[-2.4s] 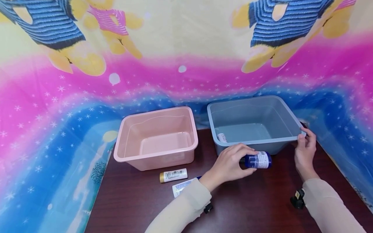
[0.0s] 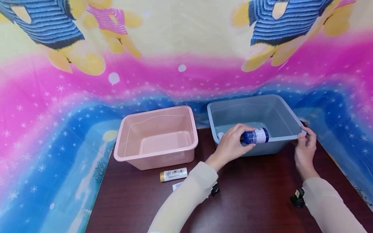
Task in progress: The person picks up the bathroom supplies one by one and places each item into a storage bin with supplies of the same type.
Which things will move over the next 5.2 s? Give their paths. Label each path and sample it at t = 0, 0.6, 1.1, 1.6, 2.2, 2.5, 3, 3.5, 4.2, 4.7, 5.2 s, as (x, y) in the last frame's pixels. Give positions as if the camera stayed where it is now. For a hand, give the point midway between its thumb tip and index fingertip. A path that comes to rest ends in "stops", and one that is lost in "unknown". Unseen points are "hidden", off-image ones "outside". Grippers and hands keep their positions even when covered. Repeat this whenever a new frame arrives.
dark blue bottle with white label: (255, 137) (250, 130) (248, 126) (248, 124) (248, 124) (249, 123) (250, 121) (248, 124) (224, 133) stops
left hand: (258, 138) (258, 132) (256, 129) (254, 126) (255, 125) (255, 124) (255, 123) (253, 124) (256, 123) stops

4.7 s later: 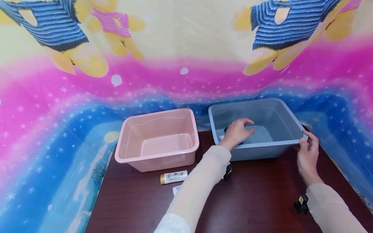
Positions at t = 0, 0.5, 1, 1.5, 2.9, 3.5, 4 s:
left hand: (258, 128) (258, 126) (253, 125) (242, 129) (208, 147) (193, 157) (182, 162)
right hand: (306, 133) (309, 133) (313, 136) (316, 141) (296, 150) (277, 149) (257, 152)

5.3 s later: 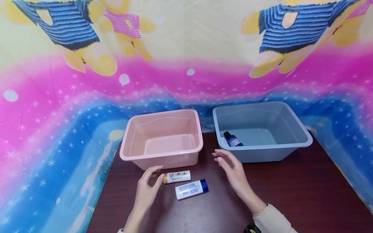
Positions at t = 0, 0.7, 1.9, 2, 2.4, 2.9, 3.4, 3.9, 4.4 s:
left hand: (164, 171) (157, 177) (157, 182) (158, 183) (161, 184) (169, 185) (176, 186) (181, 189) (187, 188)
right hand: (219, 155) (208, 152) (202, 140) stops

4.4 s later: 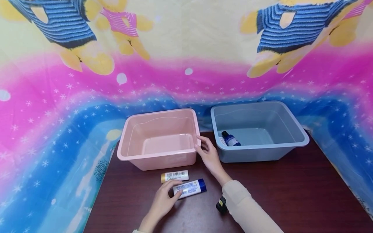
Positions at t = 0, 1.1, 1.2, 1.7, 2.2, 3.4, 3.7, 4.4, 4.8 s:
white bottle with blue cap: (189, 189) (190, 188) (190, 188) (190, 188) (190, 188) (189, 188) (187, 187) (180, 182) (176, 180)
left hand: (185, 188) (193, 187) (193, 187) (195, 188) (197, 189) (195, 188) (192, 188) (184, 184) (180, 182)

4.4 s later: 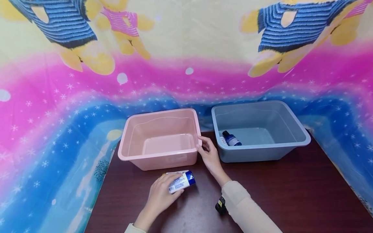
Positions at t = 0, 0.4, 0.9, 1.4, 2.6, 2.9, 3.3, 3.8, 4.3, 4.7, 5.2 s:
white bottle with blue cap: (181, 183) (177, 180) (174, 177) (170, 171) (161, 154) (159, 148) (160, 143) (160, 140) (162, 138) (163, 135) (164, 134)
left hand: (184, 184) (181, 182) (177, 178) (173, 172) (164, 155) (163, 149) (164, 144) (164, 141) (166, 138) (168, 136) (168, 135)

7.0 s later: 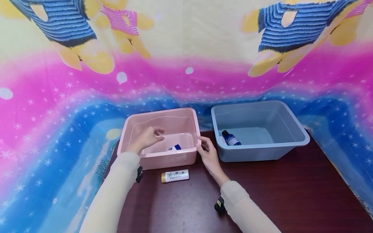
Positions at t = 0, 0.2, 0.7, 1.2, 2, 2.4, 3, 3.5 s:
left hand: (167, 135) (168, 133) (168, 134) (166, 139) (167, 153) (166, 163) (171, 175) (173, 177)

